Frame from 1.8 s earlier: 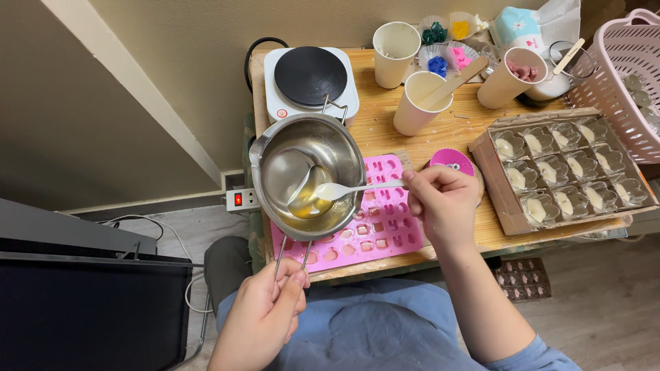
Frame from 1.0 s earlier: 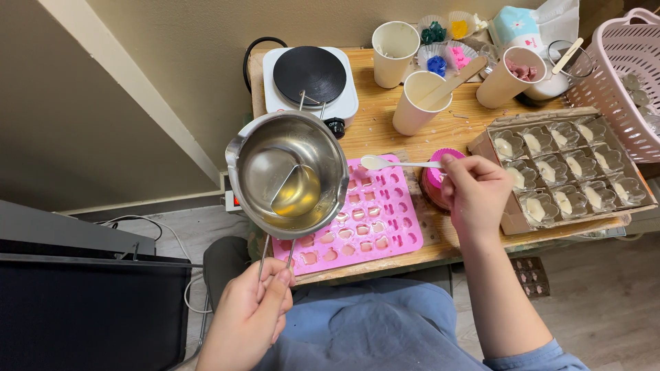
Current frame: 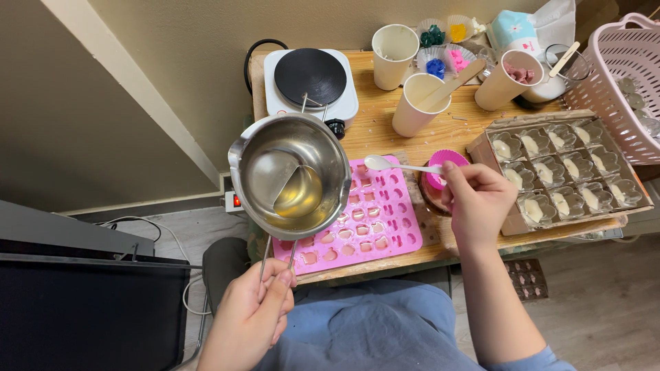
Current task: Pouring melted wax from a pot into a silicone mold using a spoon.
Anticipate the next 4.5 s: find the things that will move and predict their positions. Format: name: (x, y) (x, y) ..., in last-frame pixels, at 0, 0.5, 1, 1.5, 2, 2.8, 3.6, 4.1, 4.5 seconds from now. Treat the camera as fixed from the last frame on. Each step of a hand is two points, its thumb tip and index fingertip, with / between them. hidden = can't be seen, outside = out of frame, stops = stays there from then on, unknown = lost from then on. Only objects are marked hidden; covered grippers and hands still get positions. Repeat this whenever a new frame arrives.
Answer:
stainless steel melting pot: (291, 176) (310, 182) (324, 195) (330, 194) (340, 196) (346, 194) (340, 196) (321, 188) (300, 183)
white plastic spoon: (402, 166) (381, 194) (363, 230) (371, 223) (389, 220) (378, 224) (391, 217) (429, 221) (442, 234)
left hand: (287, 277)/(296, 285) (301, 282)/(308, 292) (311, 296)/(315, 303) (318, 294)/(322, 301) (325, 295)/(328, 306) (333, 297)/(337, 309) (330, 303)/(335, 311) (318, 297)/(322, 305) (303, 292)/(309, 303)
right hand: (448, 164)/(448, 180) (435, 196)/(430, 205) (394, 241)/(401, 242) (405, 236)/(415, 238) (419, 234)/(426, 233) (423, 214)/(424, 226) (444, 209)/(445, 221) (490, 215)/(491, 231) (497, 232)/(499, 246)

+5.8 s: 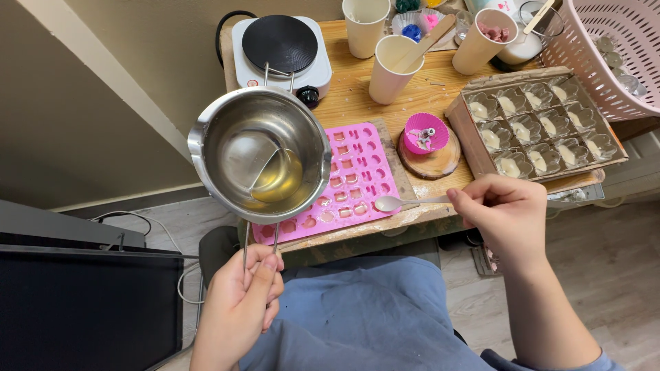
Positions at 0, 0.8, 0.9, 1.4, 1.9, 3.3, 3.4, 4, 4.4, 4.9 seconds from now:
stainless steel melting pot: (262, 156) (274, 157) (274, 158) (307, 164) (317, 166) (281, 158) stops
white plastic spoon: (415, 202) (406, 204) (414, 200) (369, 181) (354, 187) (419, 197) (417, 199) (417, 202) (418, 193) (409, 188)
left hand: (272, 259)/(281, 270) (280, 261)/(287, 272) (281, 261)/(288, 272) (305, 267)/(309, 277) (312, 270)/(316, 281) (286, 264)/(293, 272) stops
right hand: (452, 193)/(460, 201) (433, 207)/(449, 213) (448, 200)/(463, 207) (413, 181)/(422, 189) (397, 169)/(403, 182) (470, 186)/(474, 199) (465, 189)/(472, 202) (460, 191)/(467, 202) (464, 181)/(469, 193) (445, 182)/(452, 191)

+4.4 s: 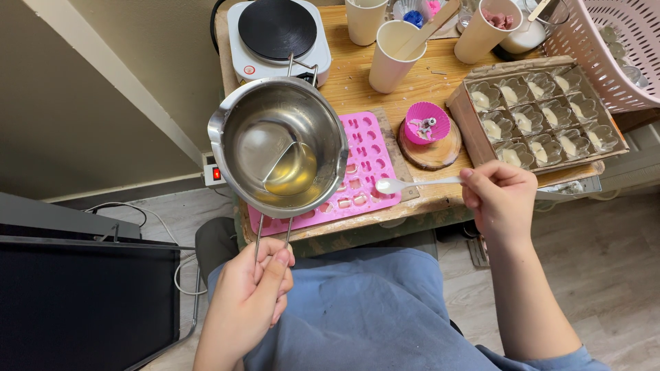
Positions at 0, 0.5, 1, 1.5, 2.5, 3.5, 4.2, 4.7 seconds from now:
stainless steel melting pot: (279, 147) (280, 149) (283, 149) (300, 152) (316, 155) (280, 145) stops
white plastic spoon: (419, 182) (409, 178) (408, 179) (362, 163) (358, 169) (416, 173) (410, 178) (410, 177)
left hand: (284, 255)/(292, 264) (284, 256)/(290, 266) (286, 256)/(293, 265) (301, 260)/(306, 268) (311, 262)/(315, 271) (284, 252)/(291, 260) stops
right hand: (465, 171)/(470, 183) (447, 171)/(453, 180) (447, 185)/(459, 192) (407, 166)/(411, 172) (408, 153)/(412, 165) (468, 162)/(471, 178) (453, 167)/(456, 177) (452, 166)/(457, 175)

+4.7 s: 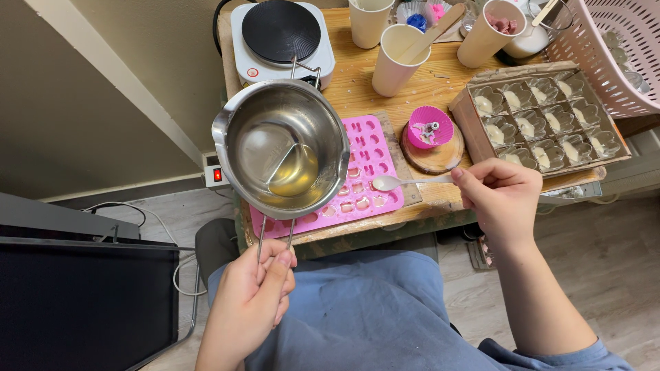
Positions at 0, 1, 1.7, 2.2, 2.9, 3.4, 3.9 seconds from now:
stainless steel melting pot: (282, 149) (282, 150) (310, 155) (317, 157) (317, 157) (315, 156) (285, 150)
white plastic spoon: (414, 180) (400, 174) (366, 166) (352, 178) (364, 168) (370, 164) (414, 158)
left hand: (286, 257)/(294, 266) (286, 257)/(292, 267) (305, 260)/(309, 271) (311, 264)/(314, 275) (309, 263)/(314, 275) (308, 262)/(313, 274) (286, 259)/(293, 266)
right hand: (456, 171)/(461, 179) (427, 186)/(440, 191) (405, 167)/(413, 174) (397, 159)/(404, 174) (417, 150)/(420, 164) (426, 146)/(427, 158) (473, 146)/(477, 162)

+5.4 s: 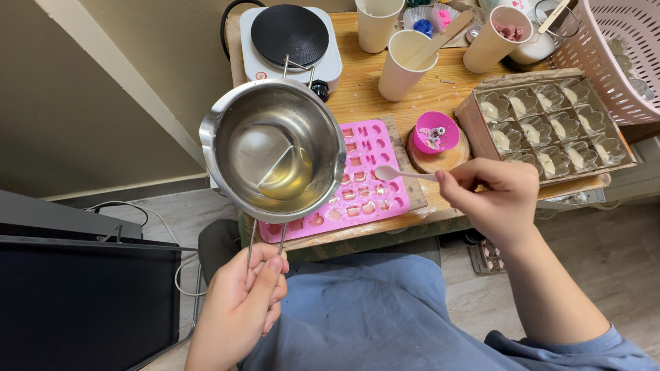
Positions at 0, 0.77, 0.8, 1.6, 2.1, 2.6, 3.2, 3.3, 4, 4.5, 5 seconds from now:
stainless steel melting pot: (274, 150) (286, 153) (288, 154) (316, 158) (290, 154) (286, 153) (290, 154) (292, 153) (317, 153) (321, 149) (317, 144)
white plastic spoon: (407, 174) (419, 161) (417, 161) (371, 175) (420, 167) (410, 179) (418, 172) (420, 164) (355, 164) (350, 169) (360, 158)
left hand: (277, 261)/(285, 271) (287, 261)/(294, 269) (289, 261)/(295, 268) (307, 266)/(311, 276) (290, 262)/(297, 270) (287, 259)/(293, 270) (290, 258)/(297, 270) (292, 259)/(297, 267) (310, 258)/(312, 267) (312, 251)/(315, 262) (307, 246)/(310, 258)
right hand: (440, 174)/(451, 181) (465, 166)/(475, 177) (467, 164)/(476, 175) (419, 158)/(423, 171) (473, 159)/(475, 171) (447, 184)/(455, 194) (464, 180)/(470, 190) (472, 171)/(474, 184) (388, 170)/(395, 178) (394, 157)/(394, 165) (409, 148)/(410, 160)

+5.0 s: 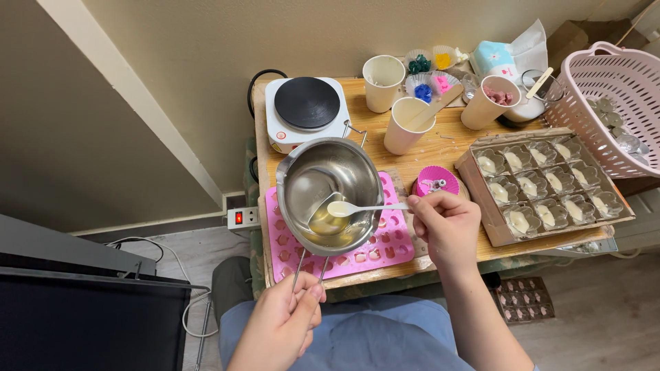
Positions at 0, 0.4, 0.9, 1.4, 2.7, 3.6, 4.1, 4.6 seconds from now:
stainless steel melting pot: (330, 196) (328, 193) (327, 191) (317, 187) (290, 180) (292, 182) (319, 188) (336, 191)
white plastic spoon: (369, 208) (369, 205) (369, 205) (393, 199) (414, 213) (401, 215) (403, 203) (367, 212)
left hand: (319, 291)/(321, 303) (316, 287)/(318, 298) (315, 282)/(319, 292) (310, 280)/(314, 288) (287, 273)/(295, 281) (288, 275)/(298, 280) (310, 281)/(314, 289) (325, 282)/(325, 295)
right hand: (414, 200)/(415, 212) (415, 198)/(416, 208) (413, 196)/(413, 207) (443, 190)/(444, 203) (453, 212)/(455, 223) (425, 231)/(436, 237) (448, 215)/(453, 223) (405, 210)/(407, 219)

